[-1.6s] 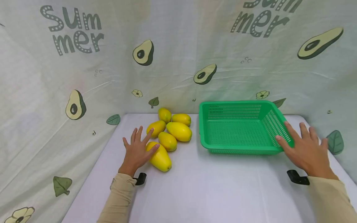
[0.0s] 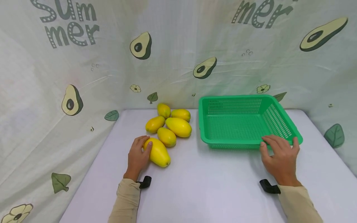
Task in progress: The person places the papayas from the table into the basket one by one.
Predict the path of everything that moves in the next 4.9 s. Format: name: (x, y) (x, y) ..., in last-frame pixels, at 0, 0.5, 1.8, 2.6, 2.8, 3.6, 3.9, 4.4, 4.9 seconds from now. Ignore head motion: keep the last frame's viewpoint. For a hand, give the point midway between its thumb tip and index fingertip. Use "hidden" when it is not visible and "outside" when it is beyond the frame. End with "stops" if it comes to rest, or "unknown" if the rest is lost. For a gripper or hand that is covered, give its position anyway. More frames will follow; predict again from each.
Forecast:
large long yellow papaya: (158, 152) (158, 152) (157, 154) (159, 151) (160, 149) (170, 137) (172, 135) (180, 127) (195, 120)
left hand: (149, 140) (150, 140) (151, 151) (154, 151) (154, 149) (162, 139) (165, 136) (175, 127) (190, 120)

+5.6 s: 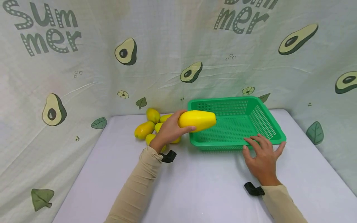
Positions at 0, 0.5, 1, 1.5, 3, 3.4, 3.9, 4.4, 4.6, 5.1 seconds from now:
large long yellow papaya: (197, 121) (200, 121) (209, 123) (218, 129) (222, 135) stops
left hand: (192, 119) (196, 119) (206, 120) (216, 124) (223, 113) (214, 118) (202, 120) (185, 124) (174, 125) (153, 131)

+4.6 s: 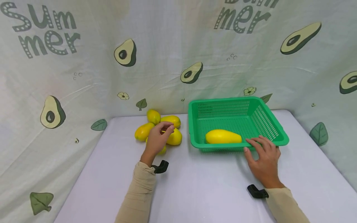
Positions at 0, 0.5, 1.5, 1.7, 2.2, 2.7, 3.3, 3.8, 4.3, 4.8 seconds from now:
left hand: (174, 126) (153, 133) (149, 141) (150, 141) (153, 142) (153, 145) stops

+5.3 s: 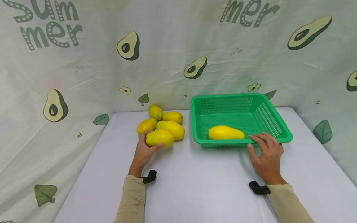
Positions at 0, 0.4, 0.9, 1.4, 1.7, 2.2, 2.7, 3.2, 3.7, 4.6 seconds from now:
small yellow-green papaya: (160, 139) (166, 130) (172, 124) (175, 113) (184, 114) (193, 109) (205, 109) (210, 110) (211, 112) (206, 125)
left hand: (157, 138) (162, 129) (170, 122) (172, 112) (181, 112) (191, 107) (204, 106) (208, 108) stops

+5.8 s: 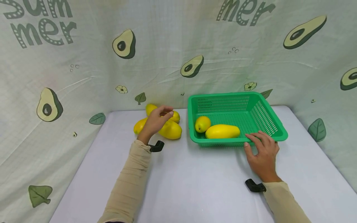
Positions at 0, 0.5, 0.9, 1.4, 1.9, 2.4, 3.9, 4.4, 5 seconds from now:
left hand: (173, 112) (161, 116) (156, 120) (163, 126) (166, 128) (167, 130) (168, 133) (169, 133) (168, 129)

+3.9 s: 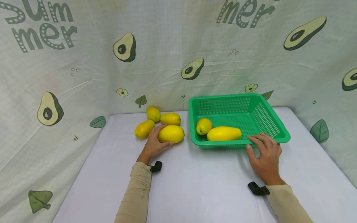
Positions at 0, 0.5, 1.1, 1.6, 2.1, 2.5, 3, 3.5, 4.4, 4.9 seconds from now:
large plump yellow papaya: (171, 134) (171, 135) (170, 131) (169, 124) (172, 118) (178, 111) (191, 110) (203, 107) (215, 104) (220, 105)
left hand: (169, 135) (170, 135) (169, 132) (167, 124) (171, 117) (177, 110) (190, 108) (202, 104) (214, 101) (219, 103)

